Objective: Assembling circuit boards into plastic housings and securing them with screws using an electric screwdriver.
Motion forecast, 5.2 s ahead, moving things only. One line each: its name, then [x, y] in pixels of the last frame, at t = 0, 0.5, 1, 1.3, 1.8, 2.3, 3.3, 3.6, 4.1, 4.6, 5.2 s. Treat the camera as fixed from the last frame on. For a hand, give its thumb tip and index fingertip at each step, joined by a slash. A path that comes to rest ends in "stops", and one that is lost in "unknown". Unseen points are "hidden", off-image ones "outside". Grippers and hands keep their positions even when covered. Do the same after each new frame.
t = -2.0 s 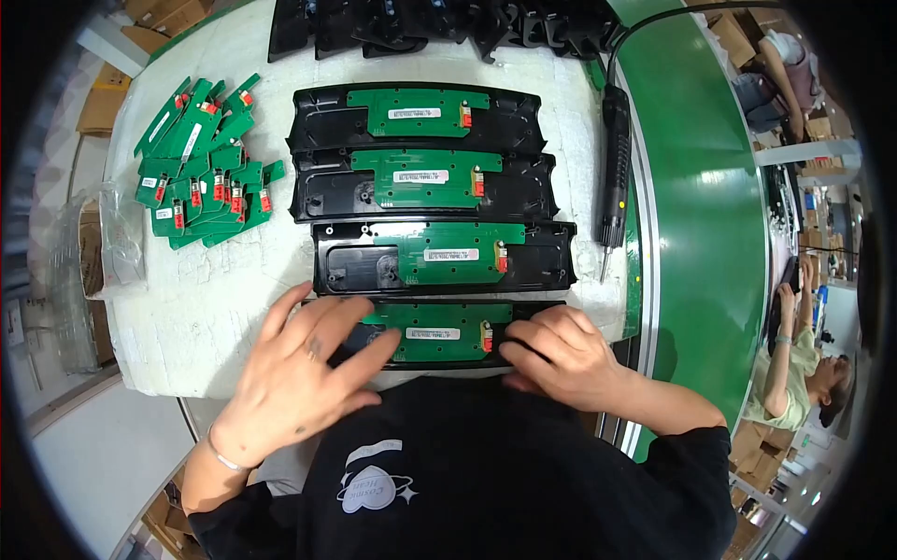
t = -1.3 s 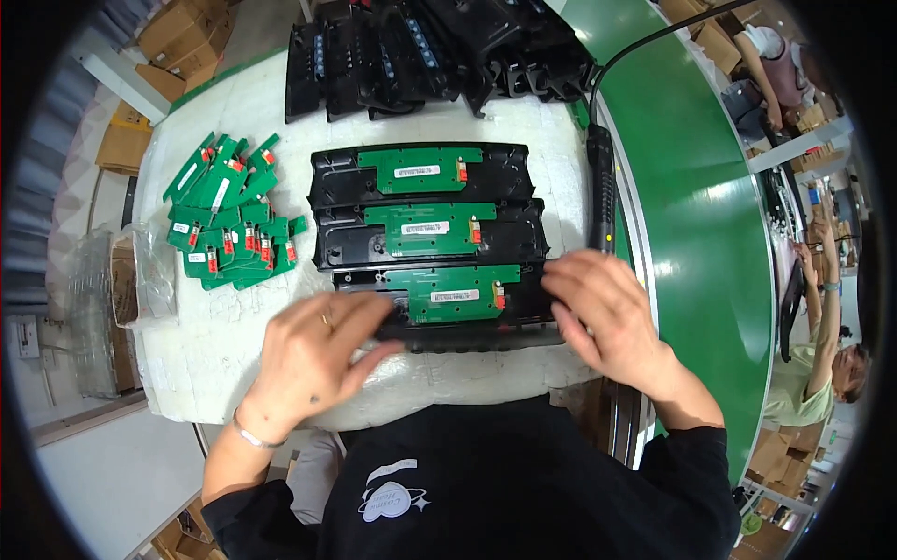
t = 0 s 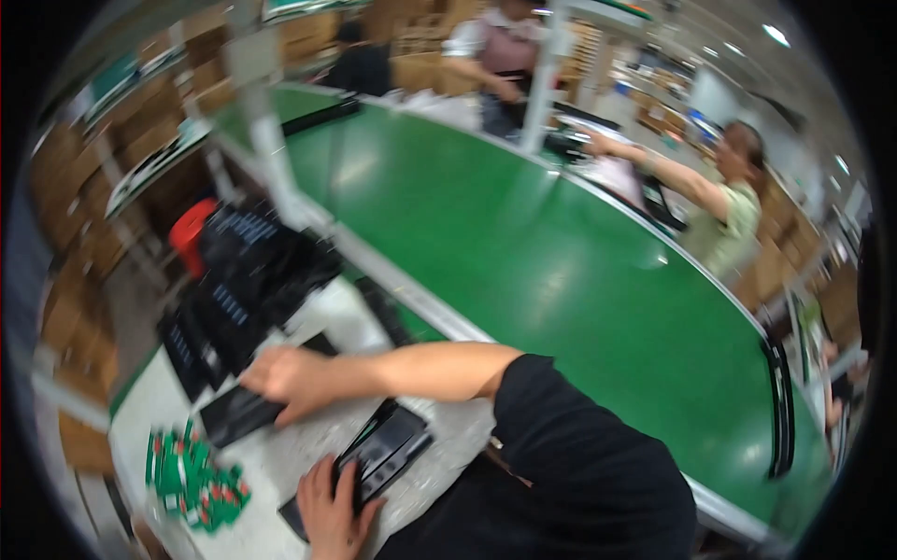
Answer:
black housing with green board fitted: [367, 465] [393, 469] [419, 473] [366, 371] [581, 262] [533, 283] stops
black housing with green board fitted: [266, 393] [332, 476] [401, 472] [393, 363] [588, 258] hidden hidden hidden hidden hidden hidden
black plastic housing: hidden hidden hidden hidden [155, 367] [182, 350] [321, 470] [339, 469] [353, 478] [381, 510] [381, 510]
black plastic housing: hidden hidden hidden hidden [196, 343] [196, 343] [222, 371] [305, 420] [329, 433] [360, 464] [360, 464]
black plastic housing: hidden hidden hidden hidden hidden hidden hidden [227, 306] [240, 309] [296, 419] [330, 434]
black plastic housing: hidden hidden hidden hidden hidden hidden hidden hidden hidden [204, 332] [222, 327]
left hand: [381, 503]/[349, 467] [332, 538]/[291, 475] [339, 546]/[313, 496] [329, 522]/[284, 487] [242, 484]/[214, 447] [198, 347]/[162, 339] [348, 482]/[358, 486] [418, 490]/[438, 475] [390, 480]/[342, 432] [299, 476]/[270, 452] [318, 453]/[285, 425]
right hand: [285, 420]/[247, 379] [349, 504]/[309, 459] [365, 511]/[355, 487] [424, 397]/[397, 334] [588, 242]/[586, 246] [309, 347]/[297, 334] [261, 389]/[233, 369] [362, 425]/[332, 423] [234, 332]/[235, 330] [334, 421]/[310, 418] [238, 325]/[236, 314]

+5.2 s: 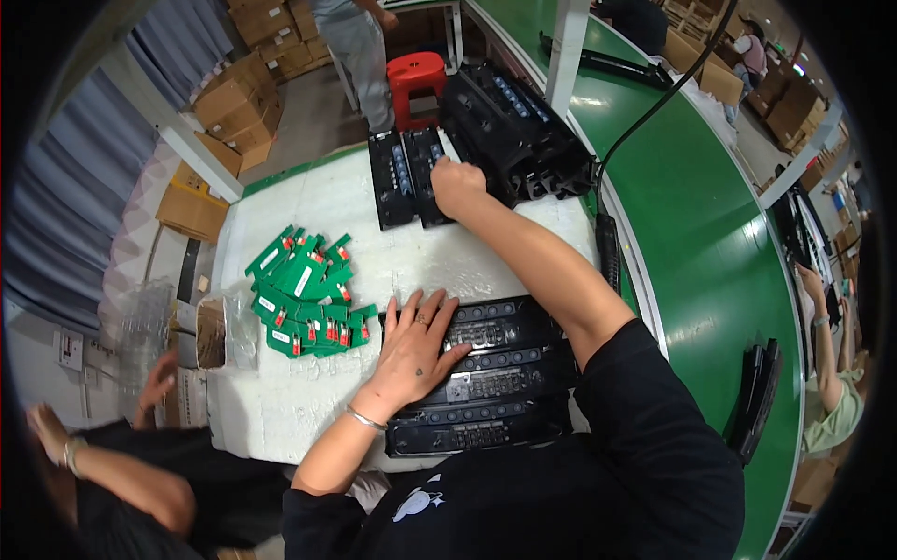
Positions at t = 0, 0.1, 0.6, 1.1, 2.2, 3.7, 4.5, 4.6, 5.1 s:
black plastic housing: [430, 175] [423, 171] [469, 284] [471, 276] [460, 274] stops
left hand: [463, 343]/[449, 300] [440, 338]/[431, 297] [405, 302]/[396, 266] [400, 328]/[398, 286] [286, 354]/[271, 346] [265, 360]/[266, 346] [272, 387]/[278, 381] [280, 391]/[286, 384] [280, 398]/[298, 376]
right hand: [444, 181]/[446, 171] [441, 165]/[443, 158] [523, 261]/[494, 255] [573, 281]/[568, 252] [268, 313]/[275, 291] [317, 331]/[300, 296] [305, 346]/[288, 317] [307, 345]/[289, 317] [296, 331]/[290, 303]

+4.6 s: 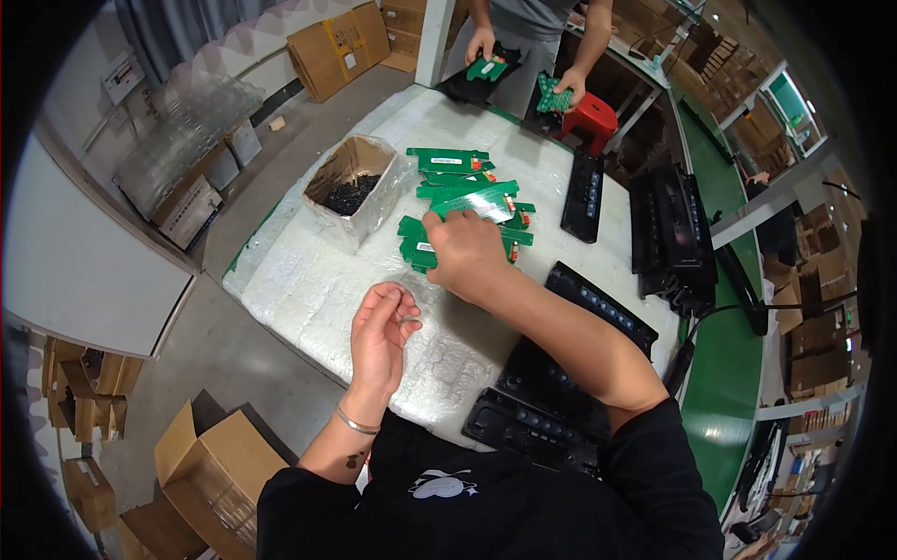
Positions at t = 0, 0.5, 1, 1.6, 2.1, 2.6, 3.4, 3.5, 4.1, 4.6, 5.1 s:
green circuit board: hidden [462, 256] [490, 258] [607, 318] [594, 315] [595, 314] [605, 314] stops
green circuit board: hidden [398, 313] [414, 314] [526, 292] [527, 294] [526, 295] [585, 357] [583, 355] [580, 353] [587, 349] [587, 349]
green circuit board: hidden hidden hidden hidden hidden hidden [504, 272] [504, 273] [506, 276] [545, 323] [584, 391]
green circuit board: hidden hidden hidden hidden hidden hidden hidden hidden hidden [561, 320] [536, 293]
left hand: [390, 291]/[401, 289] [395, 300]/[421, 291] [444, 325]/[427, 283] [560, 313]/[555, 284] [556, 314]/[556, 287] [552, 313]/[556, 282] [542, 296]/[543, 257] [542, 297]/[544, 260] [545, 300]/[546, 269] [576, 340]/[578, 304] [546, 292]/[547, 268]
right hand: [436, 267]/[443, 231] [466, 252]/[483, 225] [527, 299]/[525, 261] [627, 348]/[630, 325] [618, 343]/[622, 325] [621, 340]/[626, 324] [609, 388]/[613, 363] [606, 387]/[610, 361] [607, 381]/[610, 366] [569, 377]/[589, 348] [611, 419]/[621, 390]

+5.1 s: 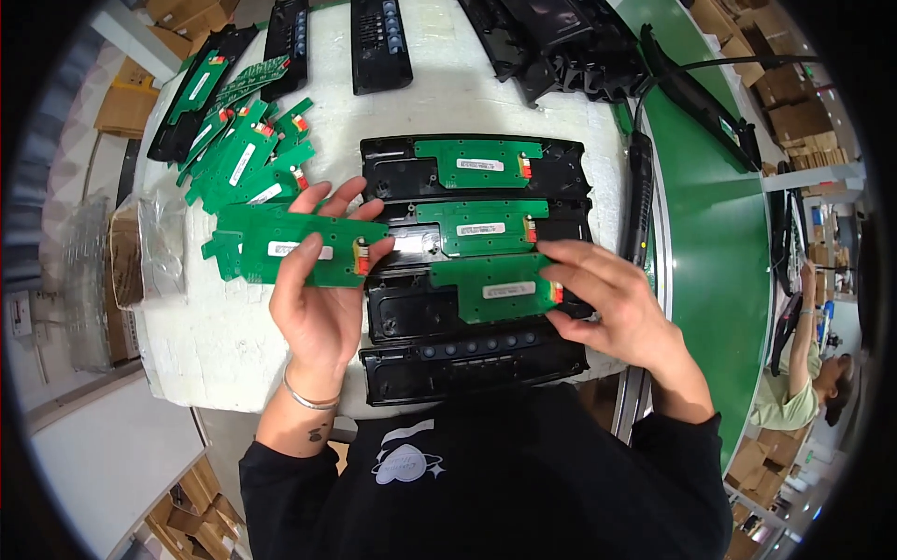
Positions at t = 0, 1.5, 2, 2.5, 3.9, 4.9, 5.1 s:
green circuit board: [303, 248] [422, 296] [489, 369] [482, 362] stops
black electric screwdriver: [636, 200] [636, 200] [636, 200] [636, 200] [636, 200] [622, 197] [656, 232]
left hand: [315, 236]/[330, 179] [418, 276]/[464, 222] [402, 373]/[390, 343] [435, 386]/[424, 357] [143, 225]/[142, 217] [151, 217]/[156, 212] [135, 216]/[140, 222]
right hand: [561, 309]/[553, 269] [468, 351]/[475, 297] [541, 387]/[533, 361] [534, 384]/[529, 357] [600, 312]/[614, 289] [619, 180]/[633, 177] [665, 215]/[669, 185]

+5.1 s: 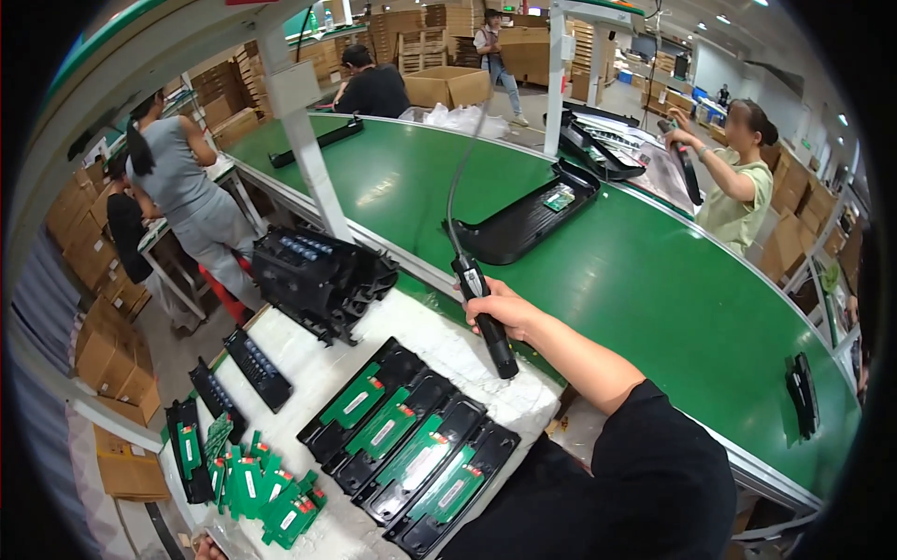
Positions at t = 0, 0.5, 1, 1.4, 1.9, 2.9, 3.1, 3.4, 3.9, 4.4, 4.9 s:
black electric screwdriver: [485, 316] [458, 281] [476, 284] [435, 344] [417, 348] [339, 309] [334, 314] [369, 368] [341, 310] [337, 299] [331, 311]
handful of small black screws: hidden [263, 529] [380, 435] [377, 432] [388, 441] [377, 453] [374, 455] [365, 454] [380, 451] [376, 457] [369, 452]
left hand: [202, 539]/[208, 541] [244, 518]/[243, 502] [371, 417]/[378, 412] [361, 414]/[372, 410] [365, 419]/[390, 406] [367, 438]/[377, 428] [365, 436]/[373, 427] [350, 437]/[359, 430] [360, 436]/[383, 418] [360, 440]/[373, 439] [360, 438]/[365, 429]
right hand: [464, 311]/[456, 288] [427, 298]/[418, 263] [436, 301]/[430, 269] [421, 369]/[400, 311] [371, 367]/[365, 322] [314, 347]/[308, 336] [310, 352]/[304, 338] [329, 403]/[321, 357] [305, 346]/[294, 320] [307, 329]/[300, 315] [306, 340]/[302, 327]

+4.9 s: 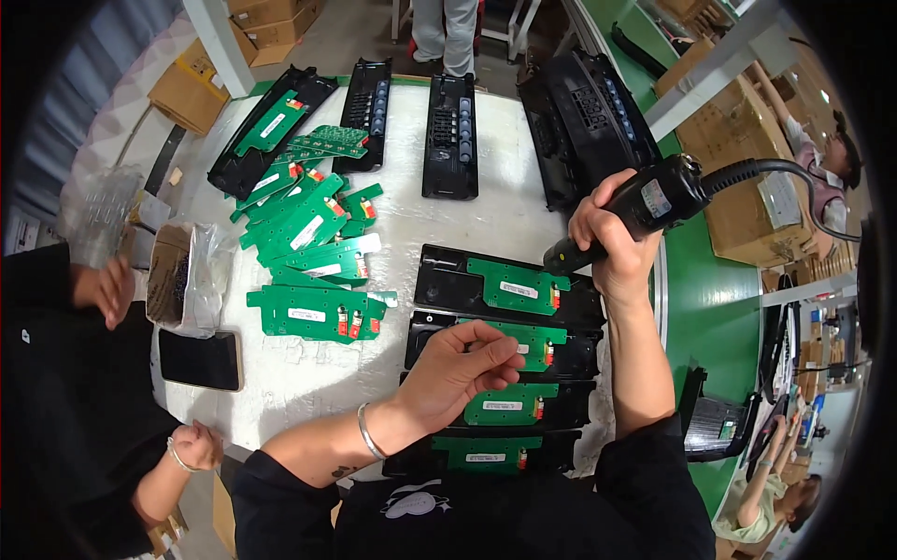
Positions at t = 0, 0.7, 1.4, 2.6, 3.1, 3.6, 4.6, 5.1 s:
black electric screwdriver: [628, 214] [681, 398] [608, 196] [659, 350] [564, 183] [537, 178] [687, 391] [623, 226]
handful of small black screws: [491, 364] [489, 367] [494, 380] [472, 347] [495, 373] [493, 370] [480, 356] [503, 383]
left hand: [502, 344]/[513, 339] [492, 328]/[519, 341] [507, 351]/[522, 362] [461, 305]/[490, 310] [503, 337]/[533, 348] [503, 332]/[519, 344] [473, 315]/[492, 331] [511, 359]/[539, 353]
right hand: [596, 212]/[605, 194] [688, 437]/[736, 378] [563, 196]/[568, 169] [646, 366]/[683, 287] [508, 195]/[513, 163] [482, 200]/[489, 181] [701, 431]/[741, 361] [579, 222]/[586, 190]

